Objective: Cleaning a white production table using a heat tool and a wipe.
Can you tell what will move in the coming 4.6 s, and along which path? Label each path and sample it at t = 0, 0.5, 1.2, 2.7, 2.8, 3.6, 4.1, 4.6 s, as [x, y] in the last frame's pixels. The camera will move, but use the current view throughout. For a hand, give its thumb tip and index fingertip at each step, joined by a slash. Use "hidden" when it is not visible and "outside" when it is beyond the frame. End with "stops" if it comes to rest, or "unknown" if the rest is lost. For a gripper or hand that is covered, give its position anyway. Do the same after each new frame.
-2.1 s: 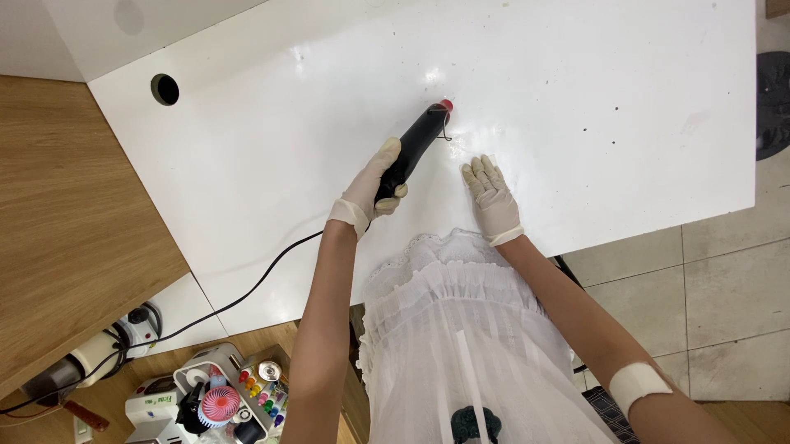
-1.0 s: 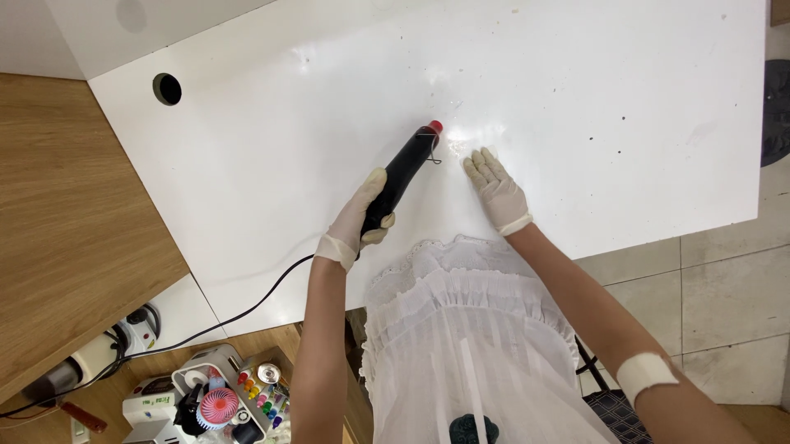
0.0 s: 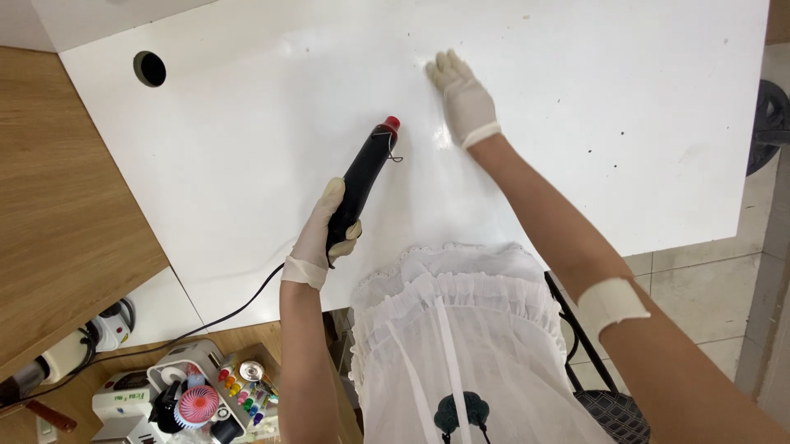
black heat gun with red nozzle: [363, 178] [344, 178] [364, 187] [356, 200] [362, 206] [391, 248] [407, 258] [401, 252]
left hand: [337, 177]/[348, 202] [318, 182]/[330, 207] [343, 182]/[359, 203] [342, 198]/[358, 218] [340, 202]/[354, 219] [380, 240]/[389, 259] [387, 261]/[395, 280] [380, 259]/[390, 278]
right hand: [451, 96]/[426, 68] [448, 151]/[418, 131] [462, 154]/[449, 133] [465, 209]/[434, 189] [458, 220]/[431, 205] [495, 265]/[473, 248] [498, 189]/[481, 170] [500, 151]/[481, 133]

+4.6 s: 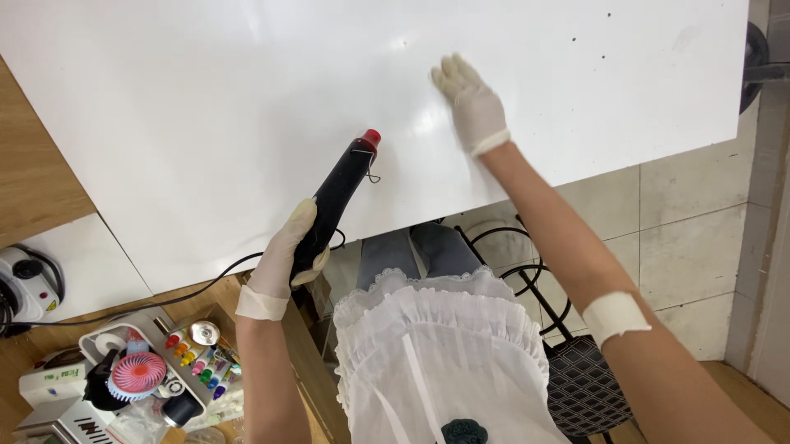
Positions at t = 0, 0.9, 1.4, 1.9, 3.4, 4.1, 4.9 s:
black heat gun with red nozzle: [336, 195] [304, 155] [277, 131] [283, 105] [297, 24] [302, 24] [290, 38]
left hand: [309, 202]/[325, 226] [275, 154]/[294, 189] [254, 128]/[272, 165] [255, 101]/[280, 134] [270, 1]/[285, 44] [277, 5]/[301, 43] [259, 22]/[276, 76]
right hand: [457, 89]/[434, 69] [419, 126]/[398, 106] [486, 245]/[468, 227] [404, 27]/[393, 3] [411, 80]/[392, 60] [414, 81]/[392, 59] [410, 108]/[388, 85]

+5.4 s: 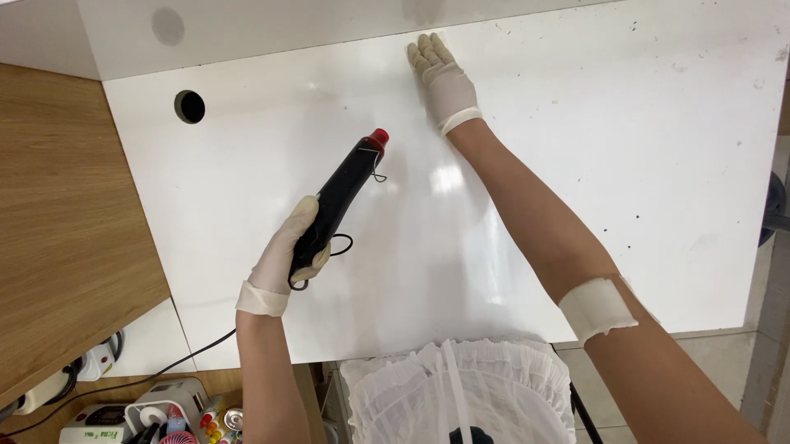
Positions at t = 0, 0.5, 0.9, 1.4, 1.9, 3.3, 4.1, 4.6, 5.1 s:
black heat gun with red nozzle: [338, 197] [367, 186] [362, 193] [371, 108] [382, 75] [378, 92] [416, 84] [428, 82] [434, 79]
left hand: [328, 186]/[338, 214] [343, 184]/[351, 213] [338, 188]/[345, 220] [364, 108]/[353, 139] [377, 69]/[366, 94] [369, 98]/[363, 119] [413, 79]/[398, 106] [428, 74]/[410, 102] [435, 72]/[416, 100]
right hand: [435, 76]/[410, 44] [465, 168]/[450, 138] [466, 187]/[452, 161] [472, 241]/[461, 223] stops

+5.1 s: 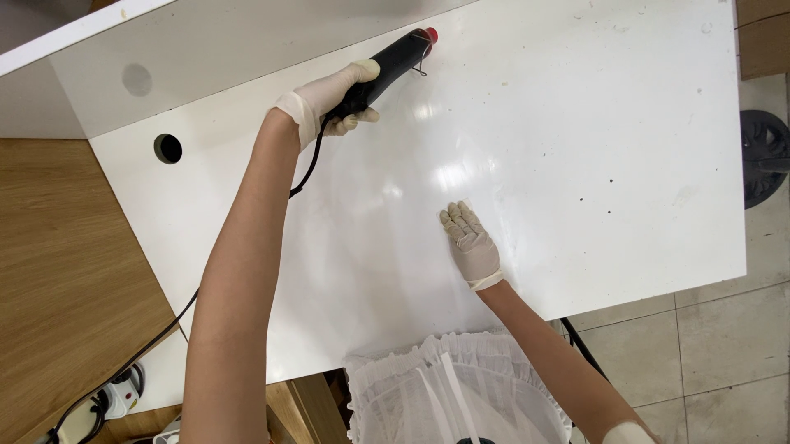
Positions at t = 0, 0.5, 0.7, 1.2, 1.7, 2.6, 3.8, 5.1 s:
black heat gun with red nozzle: [379, 73] [388, 74] [395, 71] [396, 78] [298, 154] [329, 152] [295, 148] [295, 154]
left hand: [376, 66]/[366, 96] [385, 67]/[376, 97] [393, 63]/[383, 94] [390, 71]/[382, 101] [285, 156]/[281, 184] [318, 153]/[309, 175] [278, 156]/[264, 184] [271, 164]/[260, 207]
right hand: [452, 226]/[442, 213] [452, 227]/[441, 213] [452, 227]/[440, 213] [453, 228]/[441, 214] [451, 227]/[441, 213] [452, 228]/[439, 211] [418, 87]/[378, 60] [425, 63]/[413, 28]

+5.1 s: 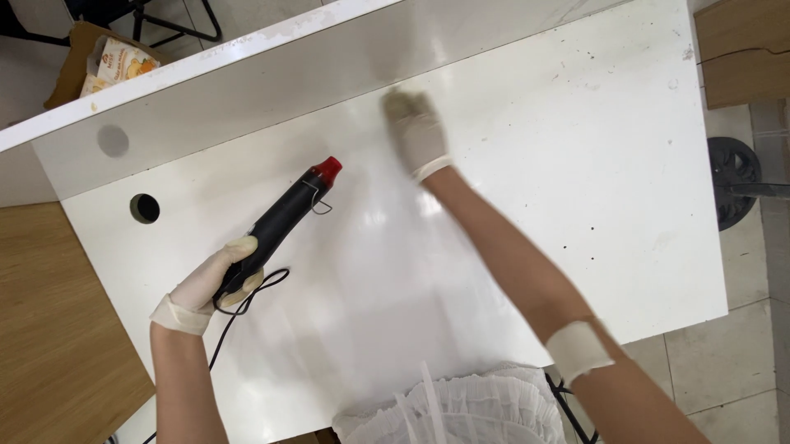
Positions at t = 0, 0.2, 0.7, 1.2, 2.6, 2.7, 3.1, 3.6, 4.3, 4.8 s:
black heat gun with red nozzle: [276, 226] [272, 231] [276, 236] [271, 248] [395, 302] [395, 302] [356, 298] [366, 293] [384, 291] [377, 271]
small white wipe: hidden hidden hidden hidden [525, 345] [539, 342] [572, 318] [579, 309] [532, 294] [473, 264]
left hand: [253, 239]/[242, 281] [246, 245]/[235, 286] [254, 252]/[249, 280] [245, 267]/[246, 292] [387, 303]/[377, 323] [388, 304]/[378, 326] [346, 306]/[344, 318] [358, 299]/[352, 313] [377, 293]/[368, 315] [367, 272]/[359, 294]
right hand: [402, 123]/[388, 94] [365, 137]/[339, 116] [451, 105]/[445, 68] [466, 86]/[463, 56] [555, 341]/[535, 330] [564, 341]/[548, 325] [572, 324]/[569, 310] [580, 314]/[581, 304] [541, 299]/[540, 287] [478, 273]/[472, 255]

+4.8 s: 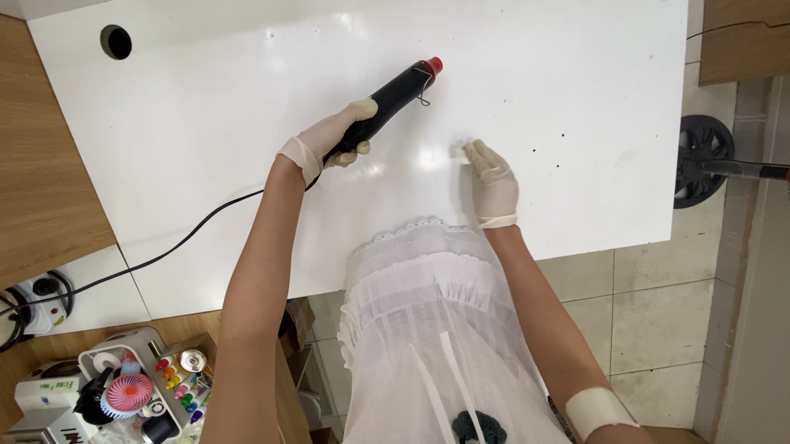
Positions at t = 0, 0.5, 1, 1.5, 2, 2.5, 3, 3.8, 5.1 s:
black heat gun with red nozzle: [384, 106] [357, 112] [331, 118] [348, 101] [336, 108] [365, 97] [379, 51] [402, 81] [410, 93]
small white wipe: [467, 153] [433, 156] [414, 1] [432, 107] [425, 22] [447, 190] stops
left hand: [375, 102]/[362, 132] [343, 116]/[339, 144] [314, 127]/[311, 155] [329, 110]/[324, 140] [317, 116]/[314, 148] [348, 101]/[348, 130] [367, 42]/[360, 78] [394, 69]/[374, 98] [404, 82]/[382, 110]
right hand: [470, 161]/[466, 144] [446, 170]/[431, 149] [433, 16]/outside [445, 119]/[433, 97] [440, 37]/[426, 10] [461, 201]/[446, 183] [459, 193]/[446, 179] stops

